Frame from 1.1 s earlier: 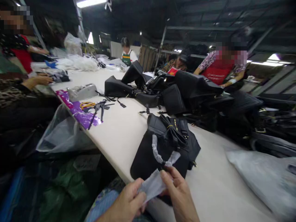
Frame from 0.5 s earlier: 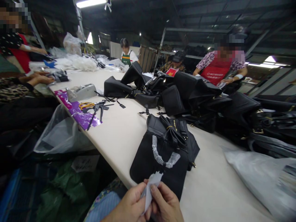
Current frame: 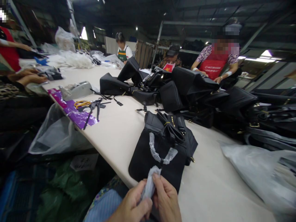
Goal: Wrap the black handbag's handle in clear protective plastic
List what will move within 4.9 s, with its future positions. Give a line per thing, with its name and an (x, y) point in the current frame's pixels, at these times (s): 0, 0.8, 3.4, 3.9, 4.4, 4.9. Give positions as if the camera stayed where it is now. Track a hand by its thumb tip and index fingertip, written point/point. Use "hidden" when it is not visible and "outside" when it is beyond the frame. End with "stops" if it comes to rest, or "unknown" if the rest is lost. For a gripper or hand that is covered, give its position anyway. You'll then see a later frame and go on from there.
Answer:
clear plastic strip: (150, 185) (153, 178) hidden hidden (153, 185) (154, 176)
left hand: (154, 198)/(157, 193) (153, 179)/(157, 177) unknown
right hand: (154, 174)/(151, 189) (158, 169)/(155, 180) outside unknown

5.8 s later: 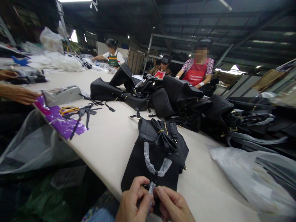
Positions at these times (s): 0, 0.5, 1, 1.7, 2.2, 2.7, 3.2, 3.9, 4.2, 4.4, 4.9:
clear plastic strip: (150, 192) (145, 205) (149, 205) (148, 206) (143, 206) (145, 211) (146, 200) (148, 196) (149, 193) stops
left hand: (153, 192)/(150, 186) (138, 175)/(143, 180) (140, 175)/(136, 182) (139, 183)/(140, 192) (143, 187)/(140, 194) (148, 200)/(152, 196) (145, 200)/(152, 185) (146, 190)/(151, 187) (146, 191)/(152, 186) (146, 190)/(151, 186) (147, 191)/(152, 188)
right hand: (158, 186)/(152, 201) (154, 187)/(153, 197) (153, 185)/(155, 199) (154, 187)/(157, 200) (149, 184)/(149, 197) (147, 185)/(151, 198) (149, 187)/(151, 199) (152, 197)/(153, 195) (152, 198)/(150, 202) (156, 198)/(152, 203) (151, 198)/(150, 196)

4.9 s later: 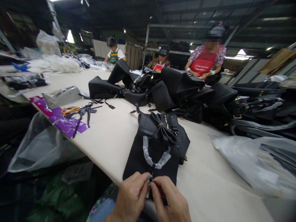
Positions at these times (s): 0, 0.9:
clear plastic strip: (149, 184) (145, 201)
left hand: (147, 181)/(152, 179) (149, 183)/(142, 180)
right hand: (151, 187)/(150, 186) (148, 179)/(149, 188)

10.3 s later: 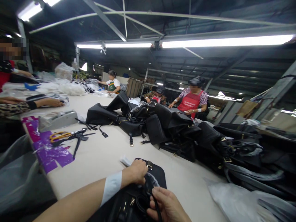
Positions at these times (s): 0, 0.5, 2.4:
thin black leather strap: (156, 204) (159, 207) (162, 211)
left hand: (145, 180)/(147, 175) (150, 184)/(153, 179) (153, 195)/(158, 202)
right hand: (149, 188)/(152, 192) (149, 190)/(153, 190) (160, 199)/(154, 199)

